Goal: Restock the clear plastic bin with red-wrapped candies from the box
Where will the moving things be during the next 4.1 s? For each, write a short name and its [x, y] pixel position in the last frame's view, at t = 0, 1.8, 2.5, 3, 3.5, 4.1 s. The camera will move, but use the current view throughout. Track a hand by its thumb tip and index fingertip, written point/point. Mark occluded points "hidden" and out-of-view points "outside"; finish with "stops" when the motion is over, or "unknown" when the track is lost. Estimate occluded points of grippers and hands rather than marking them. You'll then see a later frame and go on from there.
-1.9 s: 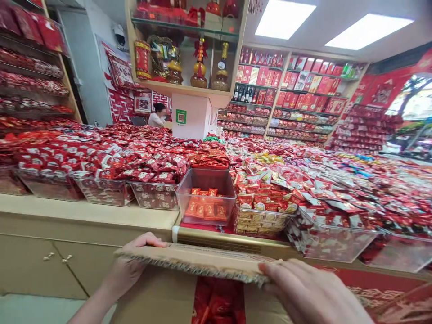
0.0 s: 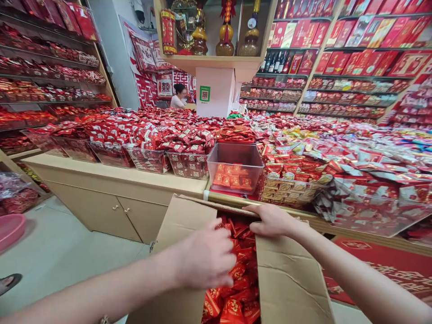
cardboard box of red candies: [233, 270] [230, 272] [224, 286] [215, 307] [208, 260] [206, 306]
left hand: [227, 273]/[223, 259] [203, 210]/[205, 206] [211, 209]/[210, 204] [225, 183]/[223, 173] [217, 173]/[215, 165] [192, 196]/[190, 190]
right hand: [253, 226]/[244, 210] [340, 275]/[342, 260] [307, 295]/[297, 248] unknown

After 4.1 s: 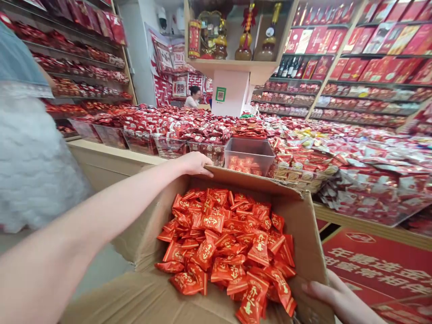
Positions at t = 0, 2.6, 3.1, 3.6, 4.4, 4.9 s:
cardboard box of red candies: [223, 248] [250, 225] [243, 215] [233, 170] stops
left hand: [212, 172]/[209, 168] [216, 182]/[223, 181] [216, 186]/[222, 186] [236, 149]/[239, 147] [238, 150]/[237, 154] [237, 149]/[238, 152]

